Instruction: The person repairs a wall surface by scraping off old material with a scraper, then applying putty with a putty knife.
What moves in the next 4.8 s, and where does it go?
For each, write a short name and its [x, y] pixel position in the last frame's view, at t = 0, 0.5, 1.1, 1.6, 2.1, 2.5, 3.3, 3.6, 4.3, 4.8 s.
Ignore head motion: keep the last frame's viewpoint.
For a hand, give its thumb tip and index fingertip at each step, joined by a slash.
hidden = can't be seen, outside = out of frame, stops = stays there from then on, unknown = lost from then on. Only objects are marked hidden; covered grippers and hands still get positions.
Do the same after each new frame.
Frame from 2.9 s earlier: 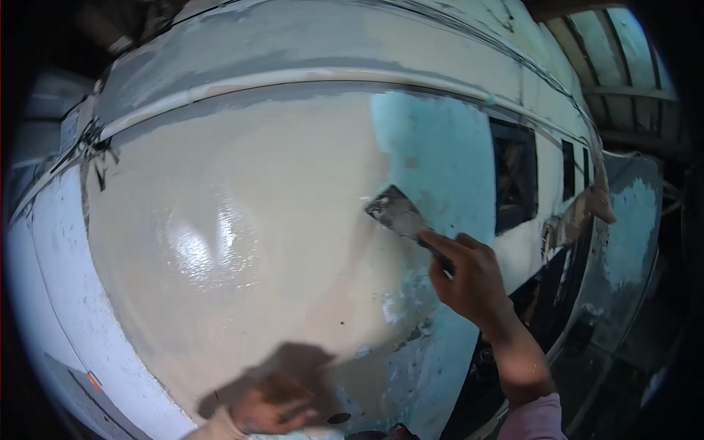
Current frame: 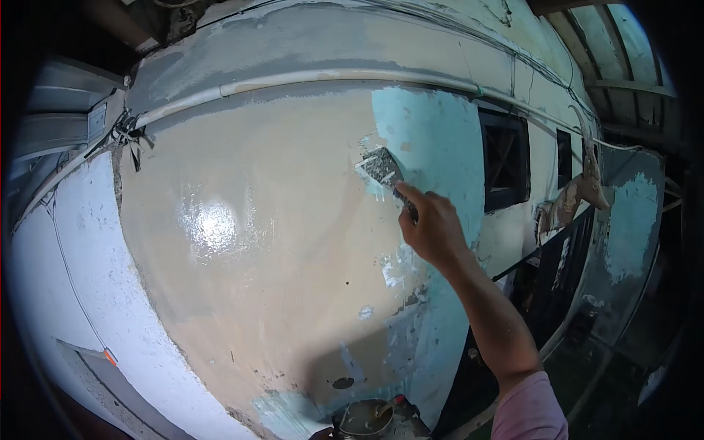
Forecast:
metal scraper with dark blue handle: [393, 181] [387, 168] [382, 143] [387, 153] [370, 105] [368, 102] [393, 149] [383, 171] [365, 154] [367, 152]
right hand: [409, 215]/[405, 188] [401, 202]/[397, 176] [396, 173]/[391, 149] [402, 174]/[394, 152] [389, 130]/[384, 111] [387, 128]/[382, 110] [415, 176]/[402, 148] [411, 200]/[395, 177] [383, 177]/[370, 154] [392, 169]/[376, 147]

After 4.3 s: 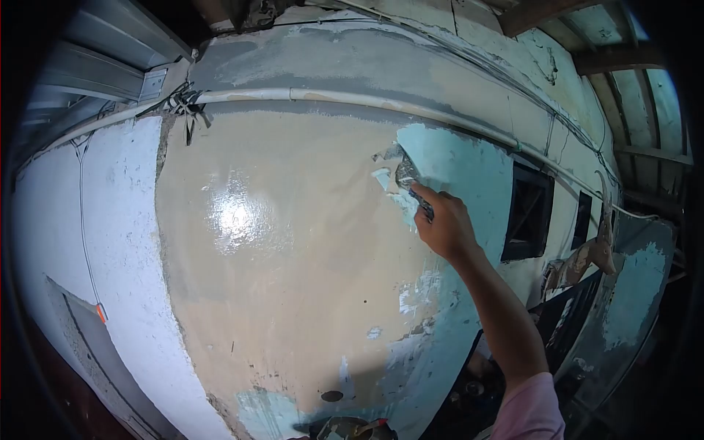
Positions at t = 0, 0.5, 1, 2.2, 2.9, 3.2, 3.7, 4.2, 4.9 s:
metal scraper with dark blue handle: [412, 187] [416, 185] [410, 170] [424, 225] [439, 251] [435, 247] [402, 224] [430, 253] [419, 254]
right hand: [424, 211]/[417, 188] [434, 206]/[425, 182] [427, 200]/[420, 175] [442, 254]/[432, 230] [456, 277]/[446, 256] [452, 275]/[442, 256] [429, 254]/[415, 234] [450, 282]/[439, 261] [434, 282]/[424, 260]

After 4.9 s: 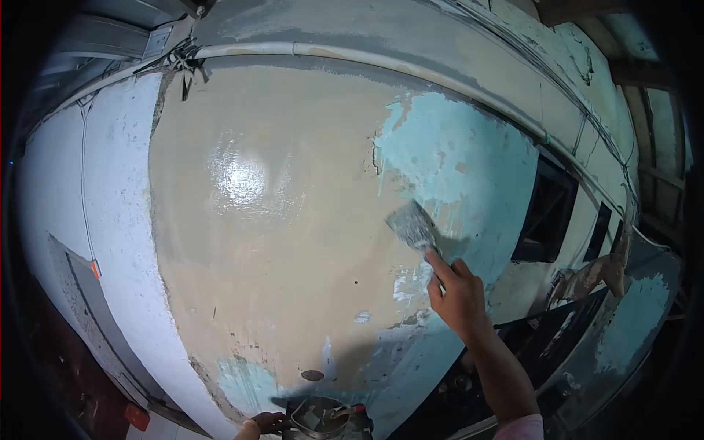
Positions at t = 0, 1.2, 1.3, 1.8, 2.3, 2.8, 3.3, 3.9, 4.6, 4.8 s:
metal scraper with dark blue handle: [421, 239] [393, 212] [386, 193] [387, 193] [399, 183] [412, 172] [414, 165] [404, 114] [417, 110] [457, 123]
right hand: [433, 273]/[425, 246] [408, 249]/[402, 221] [404, 237]/[397, 209] [404, 230]/[397, 199] unknown

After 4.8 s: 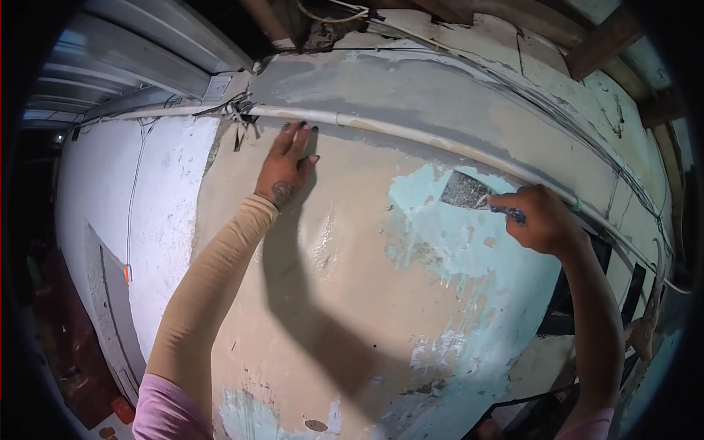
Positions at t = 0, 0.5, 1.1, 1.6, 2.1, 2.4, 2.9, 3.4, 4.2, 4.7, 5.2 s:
metal scraper with dark blue handle: [482, 198] [458, 186] [455, 181] [408, 167] [453, 173] [472, 176] [468, 176] [430, 161] [368, 145] [411, 158] [411, 157]
left hand: [313, 154]/[307, 124] [322, 167]/[329, 143] [307, 172]/[318, 148] [287, 174]/[303, 147] [278, 163]/[293, 135] [287, 156]/[301, 127] [316, 170]/[329, 139] [236, 174]/[246, 144] [221, 192]/[236, 165] [168, 220]/[178, 195] [208, 228]/[222, 202]
right hand: [512, 216]/[494, 198] [495, 211]/[477, 193] [483, 197]/[462, 180] [451, 185]/[432, 170] [487, 185]/[467, 170] [502, 191]/[484, 175] [494, 187]/[481, 175] [469, 177]/[454, 164] [409, 156]/[395, 147] [435, 166]/[419, 158] [448, 173]/[433, 162]

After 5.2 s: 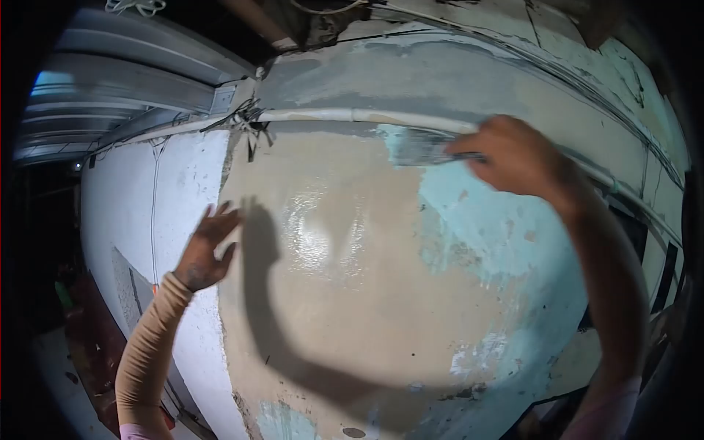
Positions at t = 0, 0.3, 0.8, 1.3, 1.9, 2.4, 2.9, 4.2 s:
metal scraper with dark blue handle: [439, 150] [462, 156] [405, 142] [454, 156] [461, 185] [418, 183] [413, 182] [468, 261]
left hand: [227, 247]/[239, 218] [232, 234]/[241, 201] [247, 258]/[258, 226] [248, 314]/[257, 293] [226, 361]/[227, 344] [259, 349]/[260, 333] [231, 333]/[232, 316] [495, 280]/[496, 240]
right hand: [482, 165]/[464, 153] [482, 158]/[461, 148] [446, 150]/[432, 142] [482, 166]/[463, 153] [492, 196]/[472, 183] [464, 201]/[443, 189] [442, 188]/[422, 180] [504, 278]/[502, 247]

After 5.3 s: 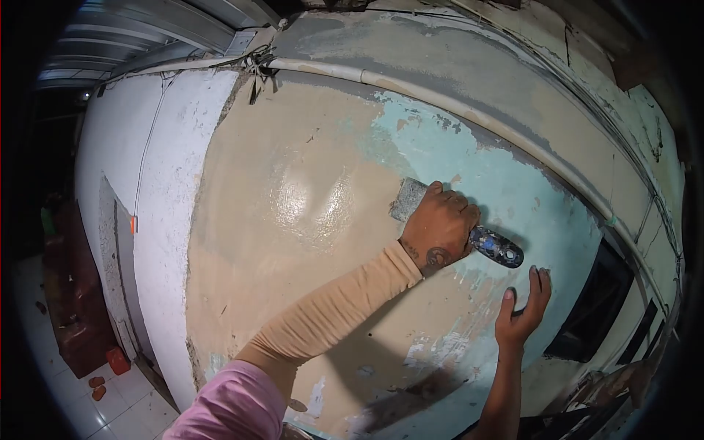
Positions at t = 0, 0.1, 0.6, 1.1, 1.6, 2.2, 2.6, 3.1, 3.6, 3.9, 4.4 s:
metal scraper with dark blue handle: [453, 223] [453, 225] [422, 199] [460, 226] [448, 218] [441, 220] [441, 224] [434, 220] [426, 193] [421, 210] [416, 223]
left hand: [465, 238]/[470, 222] [461, 237]/[467, 220] [448, 227]/[451, 207] [463, 240]/[469, 221] [455, 241]/[465, 219] [445, 236]/[454, 215] [445, 235]/[452, 216] [440, 233]/[448, 215] [433, 221]/[440, 203] [422, 222]/[429, 205] [420, 232]/[431, 215]

